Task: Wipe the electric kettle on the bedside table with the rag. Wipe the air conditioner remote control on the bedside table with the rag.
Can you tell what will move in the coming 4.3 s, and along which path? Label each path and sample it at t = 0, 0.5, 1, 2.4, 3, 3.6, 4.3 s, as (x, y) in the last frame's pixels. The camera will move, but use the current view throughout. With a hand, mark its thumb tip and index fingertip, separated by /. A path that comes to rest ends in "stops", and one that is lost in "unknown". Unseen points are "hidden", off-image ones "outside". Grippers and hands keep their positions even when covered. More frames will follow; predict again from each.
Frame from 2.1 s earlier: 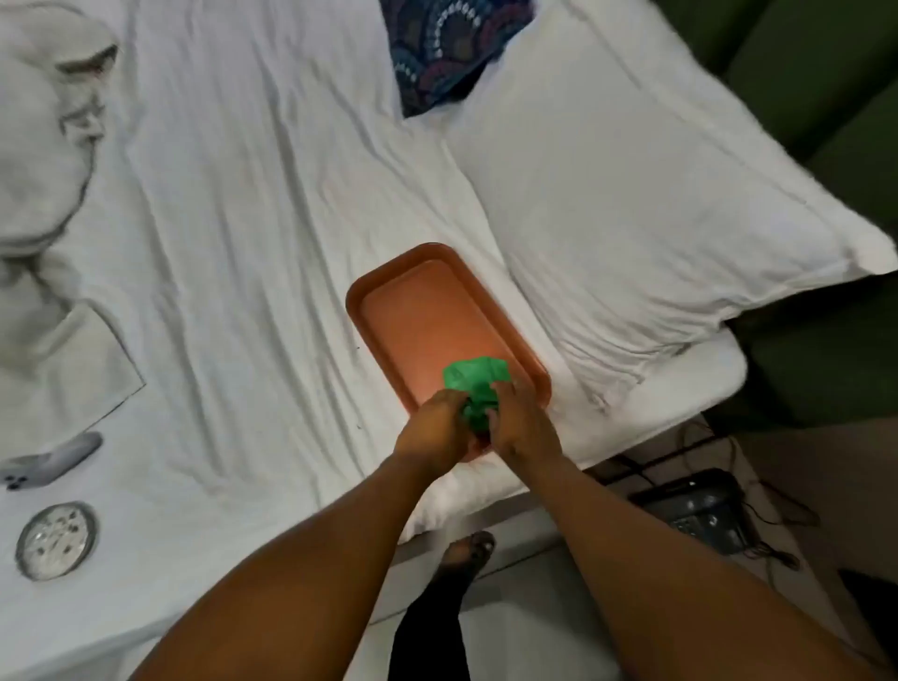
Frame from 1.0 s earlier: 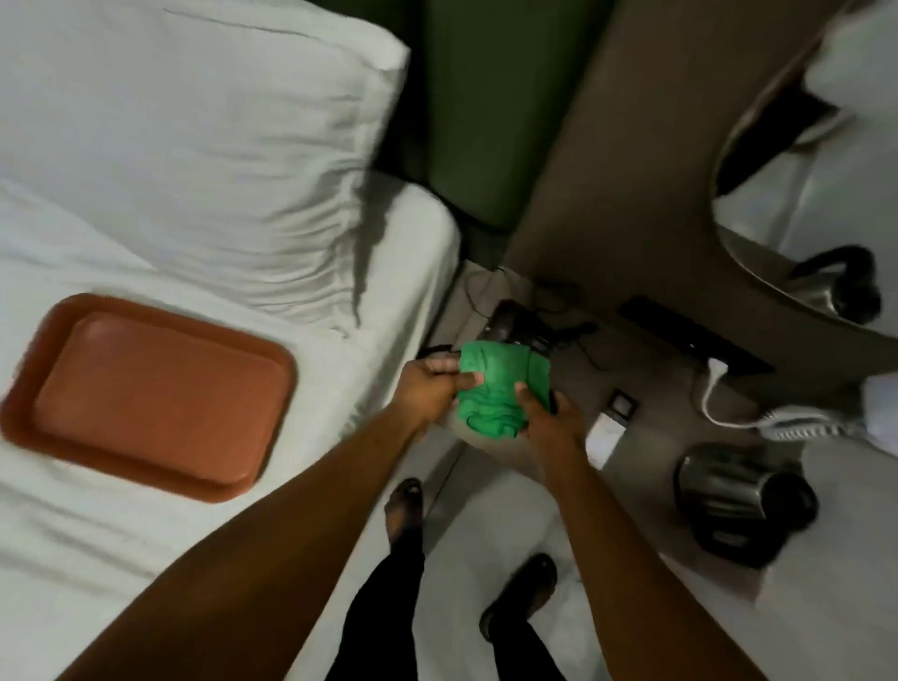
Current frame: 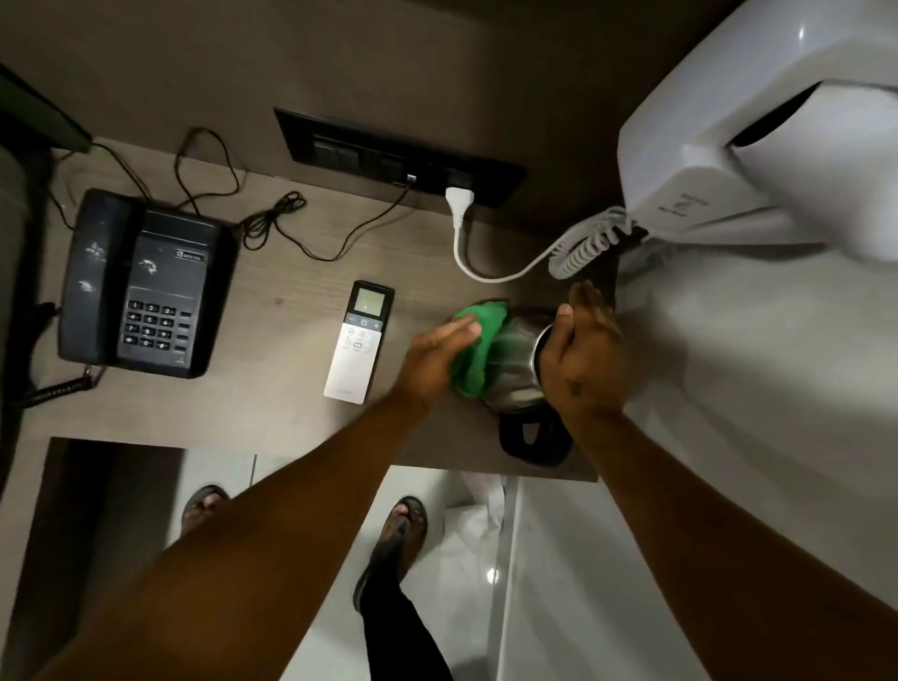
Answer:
green rag: (478, 347) (500, 340) (500, 338) (420, 417) (401, 273) (357, 310) (366, 302)
left hand: (469, 330)/(472, 328) (493, 333)/(504, 316) (496, 323)/(506, 302) (398, 425)/(398, 391) (373, 410)/(330, 379) (368, 385)/(336, 386) (371, 392)/(338, 385)
right hand: (568, 304)/(577, 289) (571, 304)/(578, 284) (577, 303)/(581, 284) (529, 301)/(569, 263) (399, 296)/(403, 262) (350, 349)/(350, 309) (377, 332)/(360, 297)

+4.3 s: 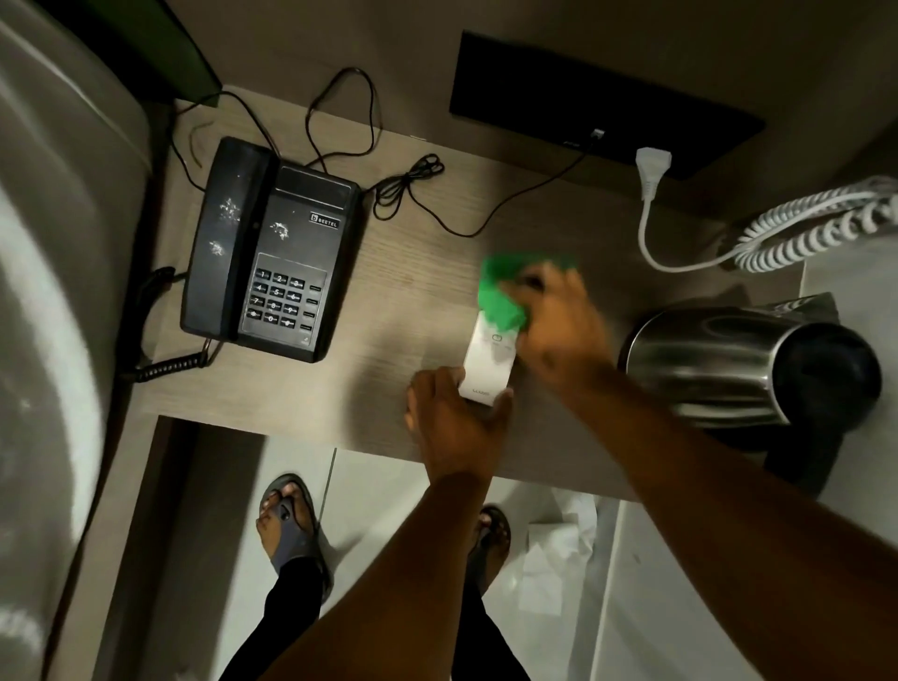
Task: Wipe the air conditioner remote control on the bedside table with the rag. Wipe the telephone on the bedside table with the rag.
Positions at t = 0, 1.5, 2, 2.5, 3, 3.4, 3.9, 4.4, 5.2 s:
green rag: (511, 288) (495, 308) (301, 216) (287, 216) (297, 235) (302, 232) (309, 195) (309, 180) (280, 171)
left hand: (509, 395)/(467, 383) (487, 406)/(419, 361) (327, 346)/(186, 286) (315, 327)/(195, 285) (322, 336)/(194, 287) (325, 337)/(198, 290) (321, 338)/(196, 287) stops
right hand: (521, 323)/(504, 280) (496, 350)/(484, 283) (326, 272)/(286, 216) (271, 251)/(276, 221) (312, 275)/(283, 264) (321, 279)/(291, 263) (316, 208)/(299, 193) (300, 175)/(300, 160) (258, 185)/(288, 98)

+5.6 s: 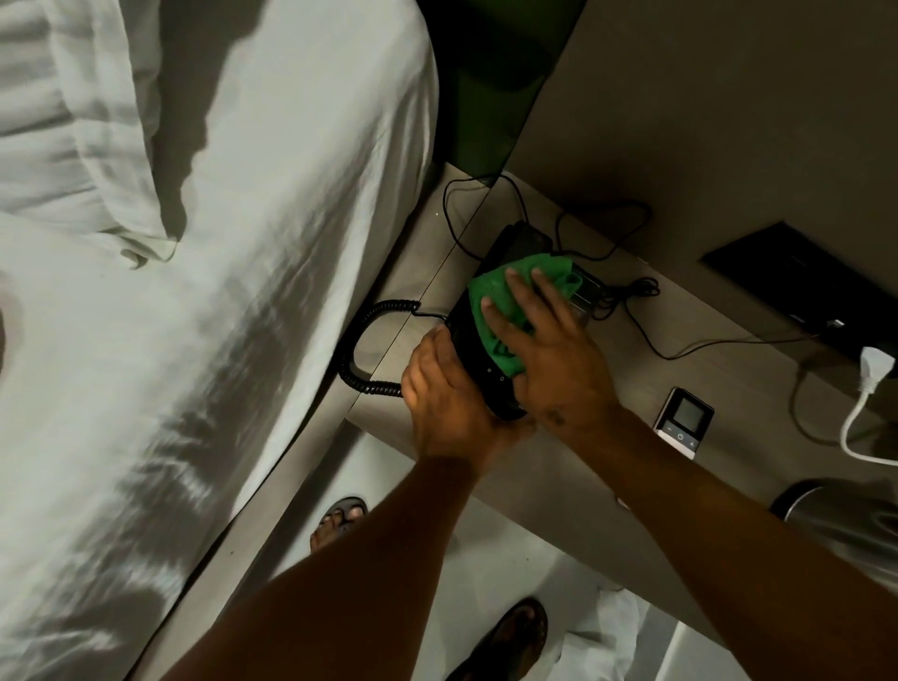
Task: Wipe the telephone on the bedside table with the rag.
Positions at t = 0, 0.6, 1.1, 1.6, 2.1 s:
green rag: (516, 305) (543, 245) (545, 224) (568, 236) (588, 284)
right hand: (519, 370)/(490, 299) (542, 295)/(509, 235) (544, 272)/(521, 221) (562, 280)/(549, 217) (565, 340)/(550, 285)

